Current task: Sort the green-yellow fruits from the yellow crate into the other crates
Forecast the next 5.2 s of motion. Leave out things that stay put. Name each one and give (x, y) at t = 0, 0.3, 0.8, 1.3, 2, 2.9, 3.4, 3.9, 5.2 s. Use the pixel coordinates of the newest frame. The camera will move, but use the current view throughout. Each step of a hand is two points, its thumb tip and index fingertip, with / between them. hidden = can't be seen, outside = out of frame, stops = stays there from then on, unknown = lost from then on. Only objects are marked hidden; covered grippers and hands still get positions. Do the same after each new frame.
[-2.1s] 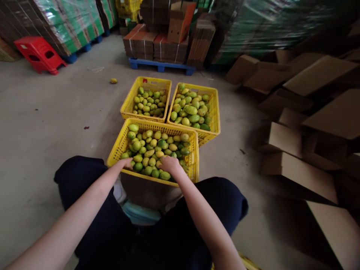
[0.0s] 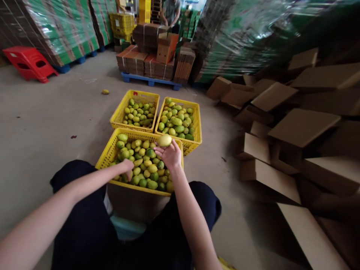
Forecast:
yellow oval fruit: (164, 140) (163, 143) (158, 145) (158, 145) (159, 147) (155, 148) (143, 154) (162, 148) (155, 143)
pale yellow-green fruit: (126, 176) (142, 145) (143, 141) (146, 143) (134, 140) (138, 151) (140, 162) (143, 144) (144, 140)
left hand: (133, 182)/(133, 172) (141, 144)/(145, 149) (145, 144)/(147, 137) (147, 150)/(149, 138) (134, 133)/(139, 136) (139, 140)/(140, 144) (141, 148)/(145, 148) (141, 145)/(144, 138) (142, 140)/(142, 136)
right hand: (171, 139)/(159, 140) (170, 136)/(158, 144) (157, 144)/(158, 143) (152, 148)/(158, 143) (164, 141)/(156, 147) (152, 146)/(153, 142) (131, 166)/(138, 156) (155, 146)/(160, 145) (159, 146)/(161, 141)

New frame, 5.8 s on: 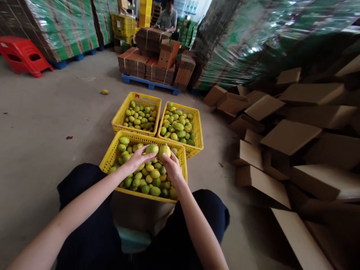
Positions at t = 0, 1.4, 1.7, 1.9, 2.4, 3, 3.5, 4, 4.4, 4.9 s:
yellow oval fruit: (164, 152) (180, 153) (176, 154) (172, 154) (151, 194) (177, 160) (194, 137) stops
pale yellow-green fruit: (152, 150) (143, 223) (143, 118) hidden hidden hidden hidden hidden hidden hidden
left hand: (156, 154)/(156, 146) (155, 157)/(158, 157) (123, 131)/(127, 133) (128, 138)/(131, 138) (136, 170)/(134, 166) (133, 177)/(134, 173) (129, 181)/(131, 172) (134, 176)/(131, 172) (132, 177)/(131, 171) (132, 182)/(134, 174)
right hand: (164, 152)/(162, 149) (190, 148)/(183, 148) (182, 149)/(177, 147) (176, 150)/(171, 148) (144, 197)/(145, 186) (159, 166)/(166, 164) (161, 172)/(162, 167) (159, 171)/(161, 166) (156, 173)/(157, 169) (155, 175)/(156, 169)

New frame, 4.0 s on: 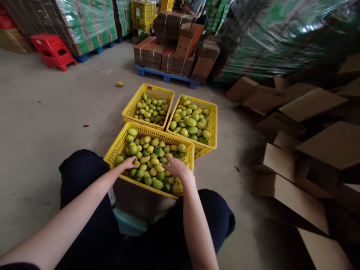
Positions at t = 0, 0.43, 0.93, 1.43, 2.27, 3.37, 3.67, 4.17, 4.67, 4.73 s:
yellow-green oval fruit: hidden hidden hidden (157, 152) (174, 144) (168, 147) (167, 146) (168, 145) (169, 152) (168, 152)
plump light green fruit: hidden hidden hidden hidden (142, 133) (154, 142) (153, 141) (152, 135) (147, 143) (149, 144)
left hand: (139, 167)/(137, 162) (137, 168)/(138, 162) (137, 172)/(140, 165) (151, 143)/(151, 152) (144, 131)/(142, 135) (159, 150)/(160, 138) (157, 149)/(159, 136) (148, 131)/(153, 130) (148, 134)/(154, 136) (148, 136)/(154, 136)
right hand: (162, 165)/(165, 160) (159, 167)/(162, 163) (158, 168)/(160, 163) (151, 158)/(156, 143) (168, 145)/(174, 139) (160, 149)/(168, 146) (163, 147)/(167, 147) (175, 140)/(170, 141) (173, 143)/(168, 143) (172, 143)/(169, 141)

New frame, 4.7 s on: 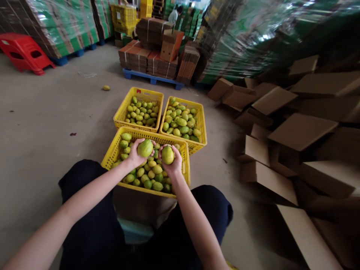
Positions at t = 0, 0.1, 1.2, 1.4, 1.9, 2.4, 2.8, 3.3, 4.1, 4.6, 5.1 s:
yellow-green oval fruit: (168, 154) (167, 154) (166, 149) (166, 151) (169, 159) (168, 151) (167, 151) (148, 157) hidden hidden hidden
plump light green fruit: (145, 148) (147, 148) (150, 144) (150, 148) (148, 156) (147, 146) (148, 146) (129, 147) (135, 165) (172, 131) hidden
left hand: (145, 138)/(152, 140) (146, 140)/(152, 140) (144, 139)/(151, 138) (146, 137)/(151, 137) (152, 138)/(149, 147) (146, 136)/(151, 139) (146, 137)/(152, 137) (131, 138)/(133, 139) (134, 158)/(134, 158) (165, 125)/(163, 125) unknown
right hand: (171, 145)/(166, 146) (170, 145)/(166, 144) (171, 145)/(170, 144) (174, 143)/(169, 143) (172, 146)/(166, 153) (173, 141)/(169, 144) (172, 140)/(165, 143) (146, 145)/(145, 147) (148, 171)/(147, 171) (153, 170)/(151, 168) (150, 185)/(152, 179)

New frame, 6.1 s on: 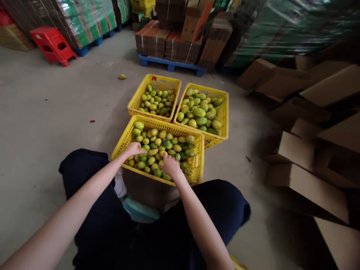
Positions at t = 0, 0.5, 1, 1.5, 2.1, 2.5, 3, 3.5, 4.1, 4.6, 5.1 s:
large green fruit: hidden (168, 152) (204, 142) (199, 147) (180, 152) (182, 152) (178, 154) (176, 152) (173, 151) (168, 143) (156, 146)
elongated yellow fruit: hidden hidden (152, 159) (168, 146) (166, 145) (170, 145) (160, 142) (160, 143) (160, 144) (156, 143) (146, 143)
right hand: (158, 168)/(160, 156) (164, 159)/(169, 147) (215, 138)/(204, 137) (206, 140)/(200, 136) (187, 141)/(182, 142) (190, 139)/(185, 142) (184, 145)/(177, 146) (185, 141)/(177, 145) (174, 141)/(173, 145) (165, 153)/(177, 140) (161, 154)/(161, 145)

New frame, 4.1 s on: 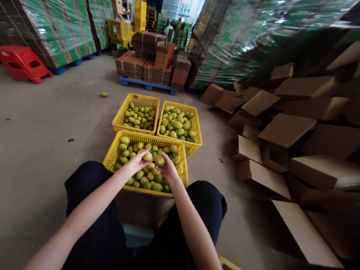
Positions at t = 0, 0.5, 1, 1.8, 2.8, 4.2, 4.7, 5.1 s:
large green fruit: (160, 160) (156, 154) (145, 158) (162, 156) (165, 163) (179, 136) hidden hidden
elongated yellow fruit: (147, 156) (144, 155) (134, 156) (152, 155) (152, 176) hidden hidden hidden
left hand: (150, 151)/(148, 151) (147, 162)/(145, 149) (137, 153)/(139, 150) (154, 161)/(154, 151) (153, 178)/(159, 176) (131, 174)/(131, 172) (129, 182)/(138, 180) unknown
right hand: (160, 152)/(159, 156) (153, 163)/(163, 151) (150, 165)/(149, 156) (155, 163)/(162, 153) (167, 155)/(164, 157) (178, 148)/(178, 147) (163, 156)/(163, 155) (158, 170)/(159, 166)

